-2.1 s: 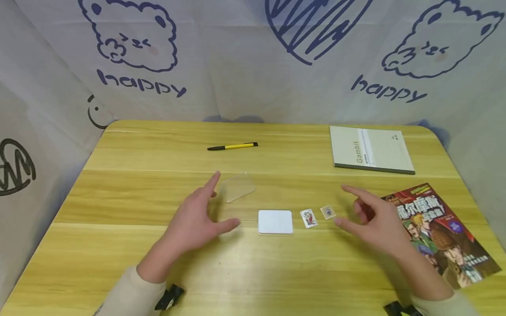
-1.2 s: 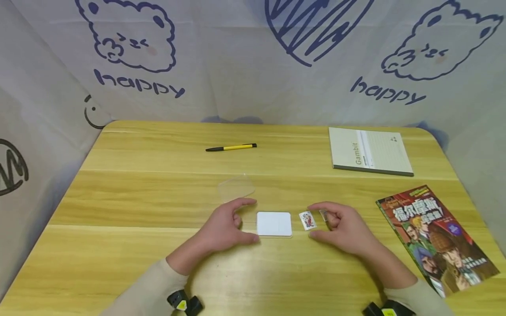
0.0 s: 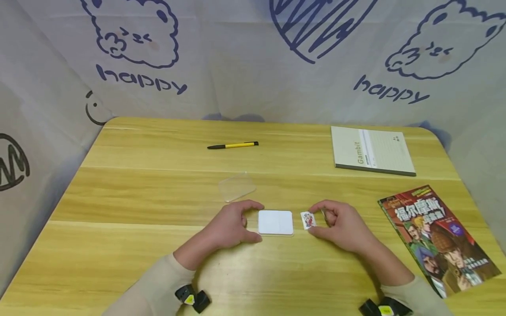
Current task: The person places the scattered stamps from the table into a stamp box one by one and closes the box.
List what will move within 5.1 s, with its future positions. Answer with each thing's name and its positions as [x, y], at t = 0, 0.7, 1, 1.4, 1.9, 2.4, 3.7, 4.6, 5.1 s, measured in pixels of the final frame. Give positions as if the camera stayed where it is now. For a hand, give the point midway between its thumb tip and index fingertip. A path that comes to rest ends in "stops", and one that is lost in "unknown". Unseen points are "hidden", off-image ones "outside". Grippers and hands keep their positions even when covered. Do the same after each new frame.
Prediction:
white stamp with red picture: [308, 220] [294, 220] [279, 221] [271, 221] stops
right hand: [304, 218] [290, 219] [276, 220] [269, 220] [268, 221] [268, 220] [321, 212] stops

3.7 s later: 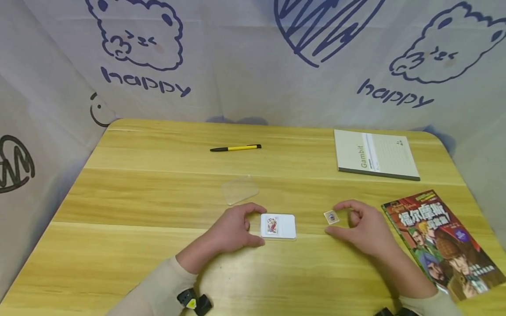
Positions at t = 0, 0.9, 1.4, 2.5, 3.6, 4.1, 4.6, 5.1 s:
small tan stamp: [331, 217] [330, 219] [332, 220] [300, 221] [291, 223] stops
right hand: [324, 216] [324, 216] [326, 217] [297, 216] [287, 219] [286, 219] [286, 219] [286, 225]

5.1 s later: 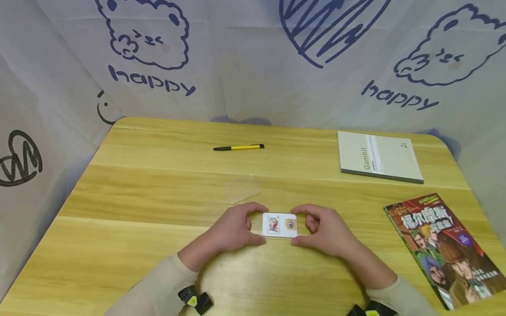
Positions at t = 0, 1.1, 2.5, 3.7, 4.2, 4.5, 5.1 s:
clear plastic box lid: [242, 189] [240, 189] [275, 210] [280, 224] stops
left hand: [265, 223] [233, 192] [260, 210] [266, 220] stops

